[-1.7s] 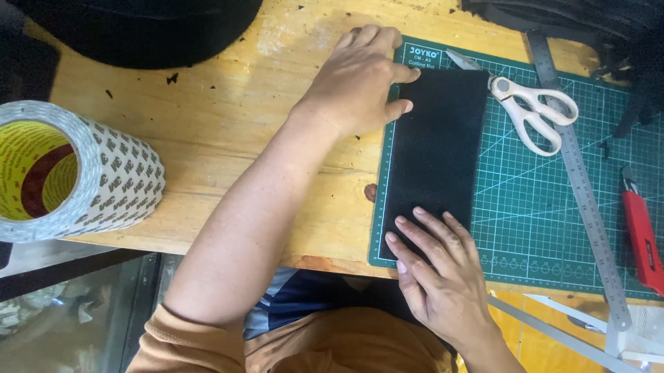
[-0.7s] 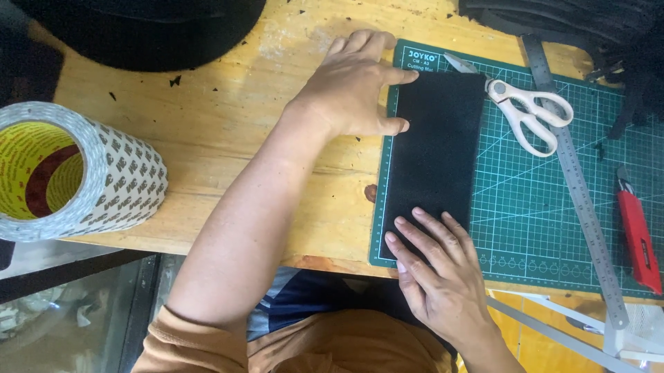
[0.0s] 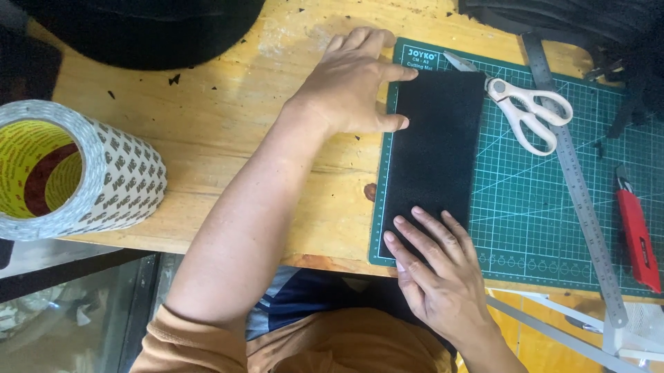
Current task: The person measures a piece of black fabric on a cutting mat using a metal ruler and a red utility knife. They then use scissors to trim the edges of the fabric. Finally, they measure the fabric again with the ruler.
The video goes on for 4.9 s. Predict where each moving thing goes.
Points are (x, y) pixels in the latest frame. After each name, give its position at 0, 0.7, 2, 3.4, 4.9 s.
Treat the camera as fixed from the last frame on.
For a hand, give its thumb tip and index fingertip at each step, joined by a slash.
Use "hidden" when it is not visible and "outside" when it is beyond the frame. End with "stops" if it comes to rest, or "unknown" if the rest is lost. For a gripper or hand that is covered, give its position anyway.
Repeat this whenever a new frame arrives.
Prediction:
left hand: (406, 127)/(416, 75) (408, 126)/(416, 56) (407, 128)/(406, 42) (407, 127)/(414, 72) (406, 128)/(410, 73)

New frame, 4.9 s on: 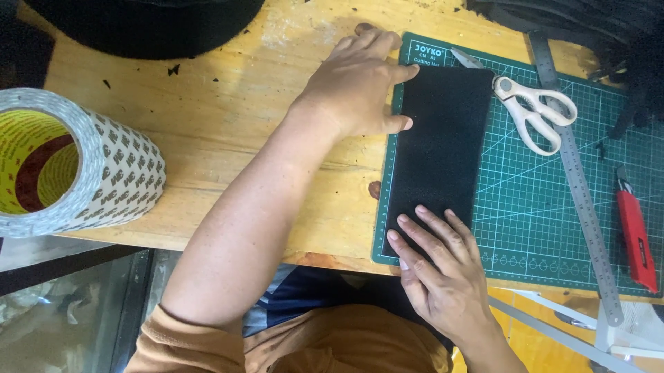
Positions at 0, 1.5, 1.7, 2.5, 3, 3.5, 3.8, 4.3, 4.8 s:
left hand: (411, 125)/(417, 69) (425, 126)/(416, 65) (423, 127)/(416, 65) (423, 128)/(417, 66) (422, 144)/(418, 66) (413, 168)/(416, 65) (416, 167)/(416, 66) (431, 144)/(416, 66) (440, 123)/(409, 74)

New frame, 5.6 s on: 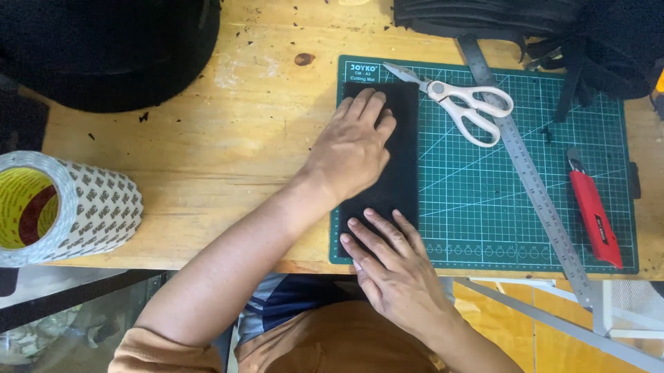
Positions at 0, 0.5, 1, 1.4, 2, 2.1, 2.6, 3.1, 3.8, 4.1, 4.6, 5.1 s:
metal ruler: (525, 169) (525, 169) (525, 169) (525, 169) (519, 159) (526, 156) (565, 151) (434, 205) (428, 217) (423, 224) (401, 225) (396, 232)
left hand: (388, 147)/(395, 117) (401, 153)/(402, 105) (409, 157)/(408, 107) (406, 157)/(404, 107) (405, 157)/(404, 107) (405, 157)/(404, 107) (405, 158)/(404, 107) (407, 157)/(405, 109) (402, 149)/(399, 97) (417, 156)/(410, 101) (408, 155)/(400, 103) (408, 155)/(400, 104)
right hand: (358, 264)/(342, 239) (354, 272)/(342, 237) (454, 227)/(453, 202) (534, 213)/(554, 204) (534, 207)/(567, 200) (549, 208)/(565, 189) (604, 231)/(615, 228) (452, 301)/(451, 246) (433, 284)/(435, 236) (418, 287)/(431, 235) (386, 286)/(411, 234) (454, 148)/(472, 98)

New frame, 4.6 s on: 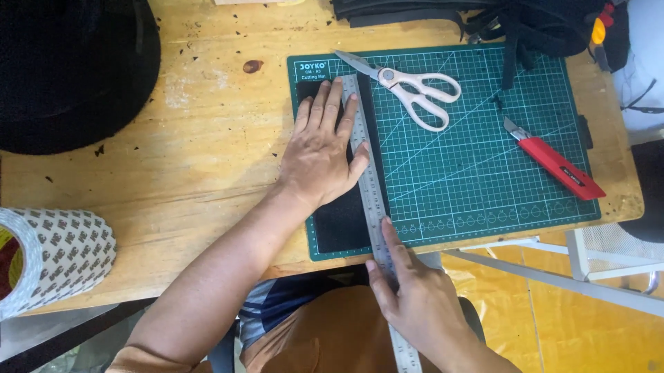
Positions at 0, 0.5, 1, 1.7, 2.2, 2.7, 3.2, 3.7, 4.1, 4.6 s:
metal ruler: (375, 211) (373, 219) (370, 216) (371, 207) (371, 208) (371, 205) (372, 203) (374, 202) (372, 202) (372, 197)
cream-handled scissors: (403, 87) (405, 87) (430, 81) stops
right hand: (370, 272)/(386, 218) (410, 129)/(419, 79) (424, 138)/(439, 108) (370, 308)/(387, 250) (379, 309)/(389, 263) (376, 305)/(384, 261) (377, 305)/(384, 260) (379, 301)/(386, 258) (377, 299)/(386, 259) (377, 294)/(384, 256)

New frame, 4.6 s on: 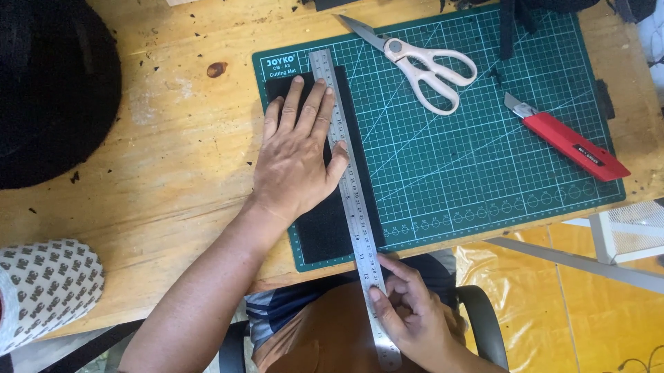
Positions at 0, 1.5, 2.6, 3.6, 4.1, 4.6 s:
metal ruler: (354, 202) (354, 199) (355, 202) (357, 205) (359, 211) (361, 214)
left hand: (346, 142)/(331, 91) (350, 145)/(334, 99) (352, 148)/(337, 96) (363, 185)/(336, 97) (349, 132)/(338, 96) (357, 142)/(339, 101)
right hand: (374, 299)/(380, 257) (373, 299)/(385, 274) (372, 298)/(385, 272) (378, 271)/(377, 241) (364, 244)/(353, 210) (366, 244)/(354, 210)

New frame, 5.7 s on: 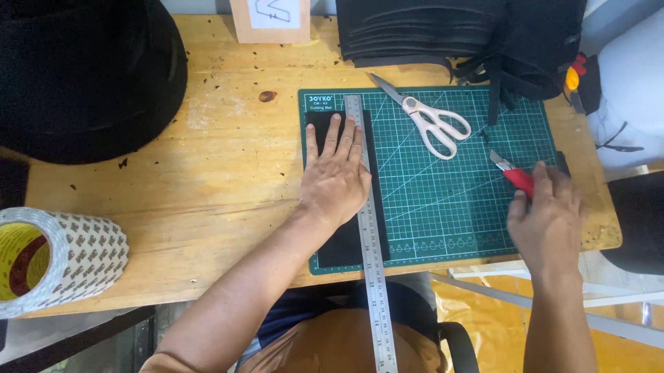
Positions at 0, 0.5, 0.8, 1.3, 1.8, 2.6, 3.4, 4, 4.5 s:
red utility knife: (527, 184) (536, 183) (448, 178) (384, 145) (373, 138) (365, 135) stops
right hand: (521, 196)/(540, 165) (533, 189)/(540, 171) (428, 189)/(438, 174) (381, 155)/(391, 130) (376, 146)/(383, 123) (366, 144)/(376, 121) (364, 154)/(371, 124) stops

